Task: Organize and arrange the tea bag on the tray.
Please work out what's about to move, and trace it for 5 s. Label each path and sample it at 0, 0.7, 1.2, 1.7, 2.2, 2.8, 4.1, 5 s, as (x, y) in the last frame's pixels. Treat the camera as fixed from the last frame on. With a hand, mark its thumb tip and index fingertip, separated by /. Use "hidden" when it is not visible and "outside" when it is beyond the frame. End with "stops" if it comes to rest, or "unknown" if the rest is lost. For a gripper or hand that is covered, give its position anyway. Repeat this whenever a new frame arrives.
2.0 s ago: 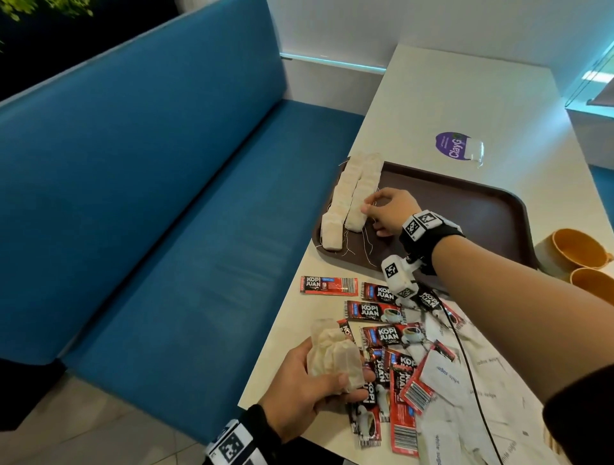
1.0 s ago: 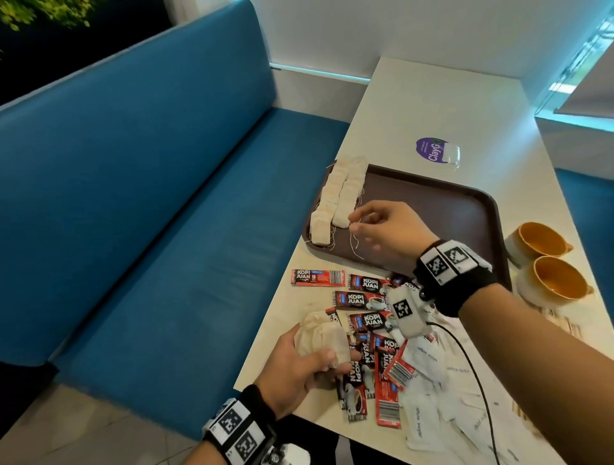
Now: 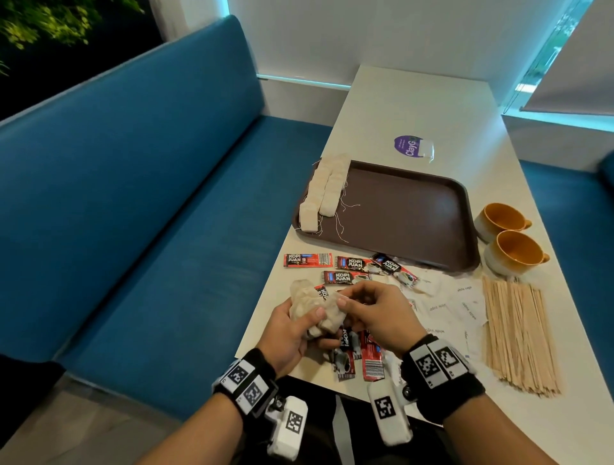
white tea bag: (334, 309) (351, 215) (326, 219) (325, 212) stops
left hand: (325, 309)/(325, 300) (322, 322)/(323, 300) (325, 317)/(323, 301) (324, 318)/(324, 301) (324, 316)/(324, 298) (329, 314)/(327, 298) (323, 319)/(324, 298) (321, 321)/(328, 299)
right hand: (339, 301)/(341, 299) (361, 211)/(362, 210) (330, 206)/(330, 208) (323, 208)/(326, 203) (328, 202)/(331, 197) (337, 301)/(338, 292) (323, 325)/(322, 302) (359, 290)/(359, 289)

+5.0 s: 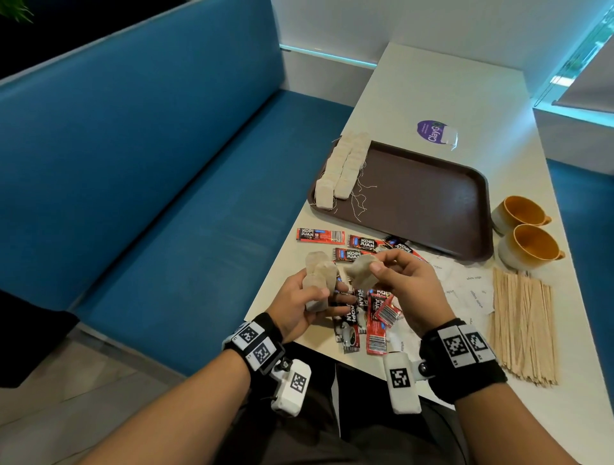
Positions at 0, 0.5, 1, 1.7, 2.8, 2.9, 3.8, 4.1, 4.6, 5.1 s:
white tea bag: (362, 272) (348, 290) (362, 283) (343, 289) (334, 284) (332, 283) (352, 248) (361, 190) (341, 199) (341, 196)
bunch of red and black coffee sticks: (348, 326) (348, 326) (348, 326) (348, 326) (350, 296) (343, 267) stops
bunch of red coffee sticks: (378, 324) (378, 324) (378, 324) (378, 324) (370, 291) (369, 277) stops
left hand: (331, 293)/(338, 274) (341, 292)/(345, 281) (335, 284)/(338, 275) (341, 288)/(341, 280) (330, 281)/(337, 277) (328, 280)/(336, 276) (333, 285)/(336, 274) (321, 305)/(335, 271) (325, 302)/(335, 271) (335, 291)/(331, 269)
right hand: (372, 267)/(372, 265) (347, 277)/(346, 273) (365, 283)/(367, 280) (341, 294)/(357, 291) (346, 350)/(340, 338) (349, 333)/(345, 320) (357, 247)/(362, 253) (366, 188)/(368, 192) (344, 195)/(349, 199) (354, 188)/(357, 192)

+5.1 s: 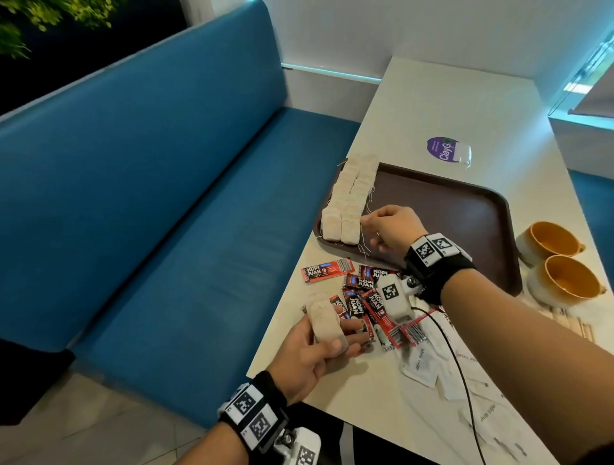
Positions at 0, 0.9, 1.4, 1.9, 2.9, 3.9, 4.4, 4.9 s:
white tea bag: hidden hidden (371, 255) (349, 232) stops
white tea bag: hidden hidden hidden hidden hidden (393, 268) (336, 231) (333, 229)
left hand: (347, 344)/(341, 313) (352, 338)/(357, 327) (330, 323)/(345, 316) (336, 325)/(345, 314) (333, 336)/(343, 314) (342, 336)/(350, 321) stops
right hand: (364, 220)/(367, 223) (354, 329)/(355, 331) (381, 251)/(381, 254) (354, 227)/(357, 233) (365, 231)/(367, 231) (403, 267)/(402, 270) (343, 223)/(345, 225) (338, 226)/(343, 219)

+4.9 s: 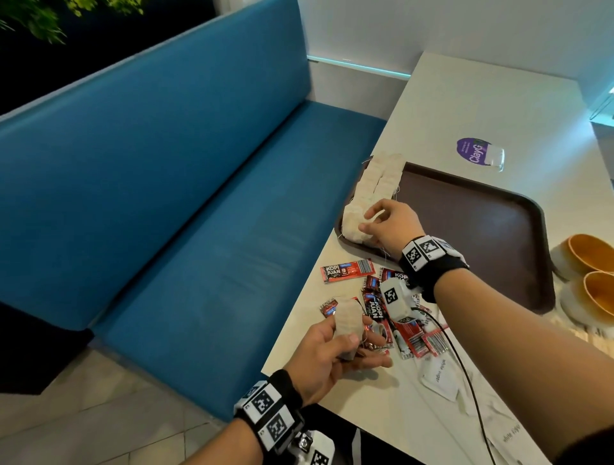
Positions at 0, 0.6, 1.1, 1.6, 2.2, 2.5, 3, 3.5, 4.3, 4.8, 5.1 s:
white tea bag: hidden hidden hidden (392, 300) (370, 238) (371, 236) (369, 236) (373, 242) stops
white tea bag: hidden hidden hidden hidden hidden hidden hidden hidden (377, 303) (355, 223) (353, 227)
left hand: (359, 336)/(369, 322) (354, 338)/(370, 323) (363, 335)/(374, 321) (363, 345)/(368, 326) (357, 342)/(366, 320) (357, 348)/(366, 317) (348, 358)/(365, 317) (358, 355)/(366, 315) (352, 334)/(365, 326) (357, 335)/(369, 329) (358, 336)/(369, 328)
right hand: (361, 226)/(366, 219) (351, 227)/(354, 224) (380, 320)/(384, 305) (406, 295)/(402, 297) (373, 225)/(376, 230) (370, 228)/(378, 226) (367, 238)/(369, 235) (364, 324)/(366, 317) (393, 305)/(394, 307) (368, 217)/(370, 220) (360, 219)/(369, 211)

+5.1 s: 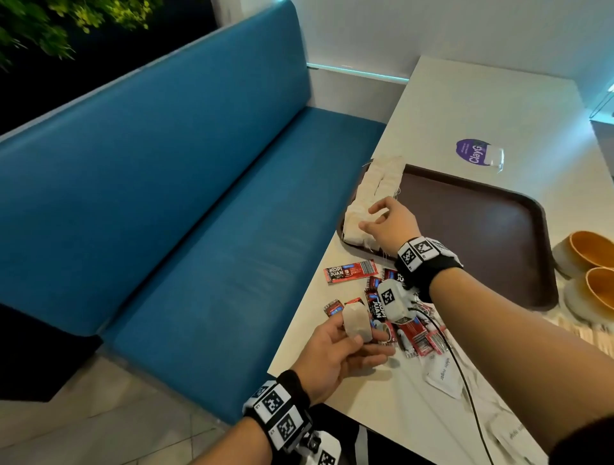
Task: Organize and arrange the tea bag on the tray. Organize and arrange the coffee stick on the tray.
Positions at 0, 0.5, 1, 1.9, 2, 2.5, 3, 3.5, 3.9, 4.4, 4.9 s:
white tea bag: (357, 321) (357, 321) (362, 319) (372, 239) stops
bunch of red and black coffee sticks: (380, 318) (380, 318) (380, 318) (380, 318) (380, 318) (380, 318) (380, 318) (372, 344) (370, 344) (379, 336) (370, 323)
bunch of red coffee sticks: (415, 336) (415, 336) (415, 336) (415, 336) (415, 336) (415, 336) (415, 336) (411, 324) (411, 324) (410, 322) hidden
left hand: (362, 336)/(372, 327) (357, 347)/(369, 320) (355, 335)/(364, 318) (362, 254)/(366, 237) (361, 257)/(364, 235) (363, 256)/(363, 232) (350, 254)/(362, 247) (350, 339)/(378, 324) (356, 353)/(374, 329) (335, 318)/(340, 313) (358, 273)/(346, 257)
right hand: (362, 221)/(371, 213) (348, 233)/(350, 235) (362, 273)/(362, 269) (376, 241)/(381, 236) (374, 241)/(383, 233) (368, 244)/(373, 243) (404, 247)/(407, 246) (407, 332)/(417, 304) (408, 327)/(420, 321) (413, 315)/(400, 306) (364, 317)/(389, 328)

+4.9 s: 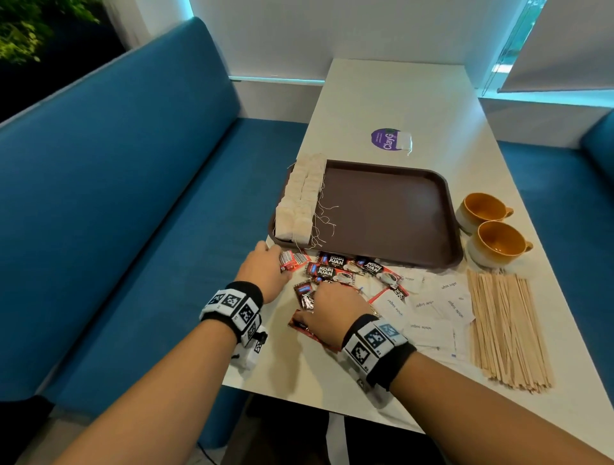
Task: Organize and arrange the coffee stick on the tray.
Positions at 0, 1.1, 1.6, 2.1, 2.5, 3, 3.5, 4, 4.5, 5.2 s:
Kopi Juan coffee stick: (378, 271) (378, 271) (378, 271) (378, 271) (378, 271) (376, 264) (368, 274) (371, 247) hidden hidden
Kopi Juan coffee stick: hidden (359, 297) (359, 297) (359, 297) (359, 297) (359, 297) (359, 297) (359, 297) (359, 297) (333, 314)
bunch of red and black coffee sticks: (304, 312) (335, 323) (314, 296) (326, 271) (337, 293) (335, 290) (326, 253) (328, 283) (320, 283) (300, 293)
bunch of red coffee sticks: hidden (381, 298) (375, 302) (386, 261) (424, 251) (387, 269) (382, 271) (398, 242) (389, 256) (348, 295)
left hand: (292, 268)/(280, 256) (328, 333)/(341, 316) (324, 311)/(315, 305) (319, 281)/(326, 273) (336, 301)/(334, 293) (338, 300)/(334, 291) (325, 253)/(322, 260) (330, 296)/(326, 287) (325, 302)/(316, 283) (296, 303)/(304, 292)
right hand: (299, 307)/(322, 312) (368, 293)/(387, 308) (370, 312)/(365, 299) (368, 278)/(377, 272) (412, 240)/(409, 241) (385, 278)/(378, 271) (372, 279)/(371, 275) (377, 257)/(383, 259) (380, 266)/(372, 252) (356, 306)/(332, 300)

